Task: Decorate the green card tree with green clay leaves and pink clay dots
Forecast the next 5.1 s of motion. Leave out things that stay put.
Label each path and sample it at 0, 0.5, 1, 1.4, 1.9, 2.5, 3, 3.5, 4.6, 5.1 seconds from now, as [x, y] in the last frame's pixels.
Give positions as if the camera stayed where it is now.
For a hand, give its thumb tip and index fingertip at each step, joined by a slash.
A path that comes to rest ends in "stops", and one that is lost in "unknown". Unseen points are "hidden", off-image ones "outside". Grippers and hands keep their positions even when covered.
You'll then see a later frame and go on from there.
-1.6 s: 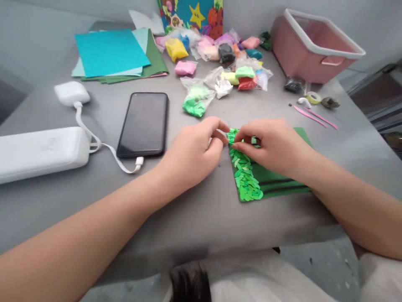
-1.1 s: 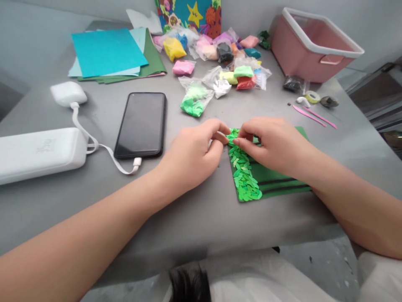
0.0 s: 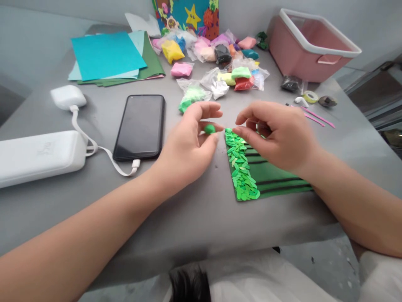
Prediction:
dark craft knife: [263, 131] [277, 135] [277, 135] [279, 133] [291, 125] [294, 126] [297, 132] [298, 130] [276, 130] [280, 126]
small green clay lump: [209, 129] [220, 131] [232, 134] [232, 138] [224, 140] [211, 145] [204, 151] [207, 151] [193, 143] [192, 145]
green clay leaf: hidden hidden hidden hidden [251, 114] [255, 116] [242, 126] hidden [233, 119] [222, 119]
left hand: [220, 136]/[223, 114] [237, 127]/[236, 120] [233, 126]/[234, 120] [234, 127]/[235, 123] [232, 124]/[231, 128] [217, 130]/[221, 119] [219, 136]/[223, 120] [223, 133]/[226, 120] [210, 116]/[217, 104] [205, 121]/[207, 115]
right hand: [236, 129]/[236, 128] [236, 130]/[231, 134] [245, 121]/[234, 125] [240, 124]/[234, 129] [248, 117]/[239, 111] [245, 121]/[251, 119] [240, 130]/[242, 131] [242, 127]/[244, 130] [238, 160]/[253, 114] [257, 115]/[250, 108]

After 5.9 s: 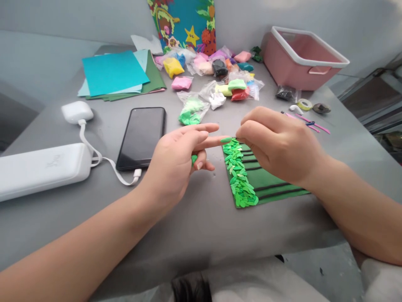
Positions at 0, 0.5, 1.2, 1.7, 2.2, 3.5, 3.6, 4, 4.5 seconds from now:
dark craft knife: [276, 131] [275, 132] [256, 134] [264, 134] [267, 135] [257, 141] [259, 137] [263, 134] [260, 141]
left hand: [209, 133]/[218, 128] [209, 134]/[219, 130] [201, 126]/[213, 126] [214, 130]/[217, 124] [234, 141]/[221, 124] [225, 149]/[227, 149] [224, 151]/[226, 149] [222, 149]/[224, 146] [225, 156]/[234, 154]
right hand: [250, 133]/[242, 144] [253, 135]/[242, 143] [243, 132]/[237, 140] [235, 136]/[231, 134] [234, 136]/[235, 140] [235, 143]/[244, 149] [237, 140]/[245, 147] [245, 144]/[246, 145] [244, 148]/[246, 149]

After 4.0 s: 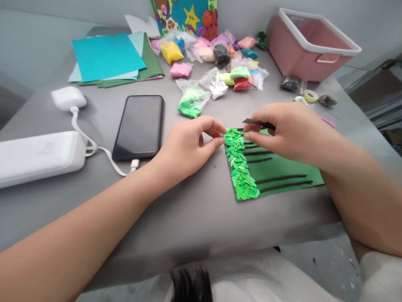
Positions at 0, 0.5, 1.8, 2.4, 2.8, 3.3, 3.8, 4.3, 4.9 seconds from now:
dark craft knife: [266, 125] [262, 133] [271, 126] [258, 131] [255, 132] [248, 135] [245, 137] stops
left hand: [223, 140]/[225, 138] [226, 147]/[235, 145] [237, 135]/[227, 124] [225, 139]/[224, 125] [220, 145]/[222, 140] [219, 146]/[224, 139] [219, 141]/[223, 135] [215, 131]/[222, 130] [216, 132]/[221, 133]
right hand: [247, 135]/[248, 137] [246, 140]/[247, 141] [234, 138]/[243, 133] [236, 135]/[236, 141] [237, 137]/[241, 143] [235, 140]/[239, 143] [231, 142]/[235, 144] [230, 142]/[237, 144] [232, 138]/[241, 144]

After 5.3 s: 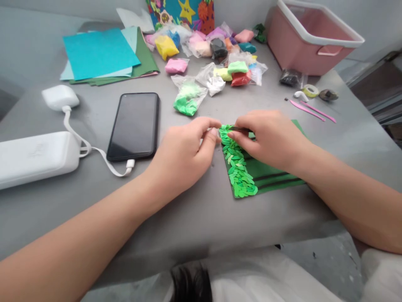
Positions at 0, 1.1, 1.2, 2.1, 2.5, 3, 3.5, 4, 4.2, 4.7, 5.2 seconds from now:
dark craft knife: [245, 130] [280, 118] [305, 97] [286, 116] [282, 128] [284, 129] [276, 125] [271, 104] [267, 115] [270, 129] [268, 127]
small green clay lump: hidden hidden [221, 131] [192, 134] [195, 140] [199, 145] [191, 140] stops
green clay leaf: hidden [248, 103] [266, 81] [247, 112] [246, 116] [244, 121] [242, 128] [224, 114] [222, 115] [225, 120] [226, 122]
left hand: [214, 132]/[221, 126] [230, 124]/[232, 126] [226, 117]/[229, 125] [205, 124]/[209, 99] [210, 126]/[219, 113] [215, 130]/[224, 116] [215, 140]/[227, 115] [207, 136]/[208, 104] [201, 136]/[208, 107] [203, 137]/[214, 110] [202, 131]/[210, 110]
right hand: [233, 133]/[240, 139] [250, 103]/[242, 107] [267, 82]/[254, 90] [236, 114]/[241, 119] [232, 129]/[231, 128] [234, 129]/[231, 126] [225, 138]/[235, 125] [237, 118]/[248, 91] [249, 109]/[246, 113] [250, 120]/[239, 129] [247, 119]/[238, 126]

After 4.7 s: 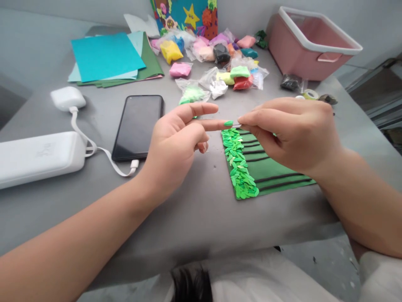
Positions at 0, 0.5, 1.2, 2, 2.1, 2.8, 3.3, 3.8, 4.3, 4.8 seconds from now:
dark craft knife: [271, 133] [270, 131] [272, 125] [259, 132] [256, 133] [255, 132] [250, 135] stops
green clay leaf: [229, 123] [229, 125] [231, 129] [228, 131] [227, 132] [228, 135] stops
left hand: [207, 139]/[218, 113] [206, 134]/[214, 114] [218, 125]/[219, 116] [230, 131]/[223, 126] [226, 131]/[222, 126] [220, 146]/[222, 136] [221, 145]/[222, 134] [213, 133]/[219, 133] [218, 137]/[221, 136] [216, 140]/[223, 133]
right hand: [252, 123]/[241, 131] [249, 123]/[240, 129] [237, 129]/[251, 139] [232, 138]/[244, 143] [231, 140]/[242, 145] [236, 134]/[249, 144] [233, 142]/[239, 145] stops

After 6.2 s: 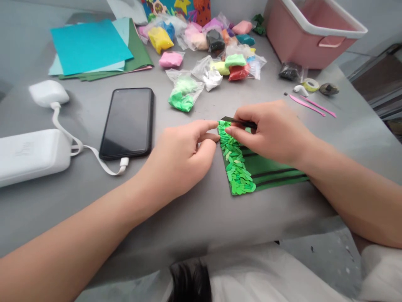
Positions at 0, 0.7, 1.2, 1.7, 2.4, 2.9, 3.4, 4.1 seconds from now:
green card with clay tree: [265, 163] [265, 163] [265, 163] [275, 156] [258, 164] [255, 167] [270, 164] [266, 152]
dark craft knife: [250, 125] [253, 121] [259, 117] [287, 108] [295, 87] [284, 103] [292, 96] [319, 70]
small green clay lump: hidden hidden hidden hidden [172, 102] [225, 132] [278, 162] hidden
left hand: [208, 140]/[218, 124] [209, 146]/[223, 130] [212, 149]/[223, 133] [218, 139]/[219, 131] [196, 94]/[194, 95] [255, 231]/[253, 189] [314, 198]/[286, 173] [212, 91]/[208, 89]
right hand: [232, 129]/[240, 135] [233, 126]/[240, 131] [238, 121]/[245, 127] [272, 125]/[268, 114] [269, 106]/[267, 108] [290, 105]/[275, 105] [270, 73]/[251, 81] [206, 99]/[205, 101]

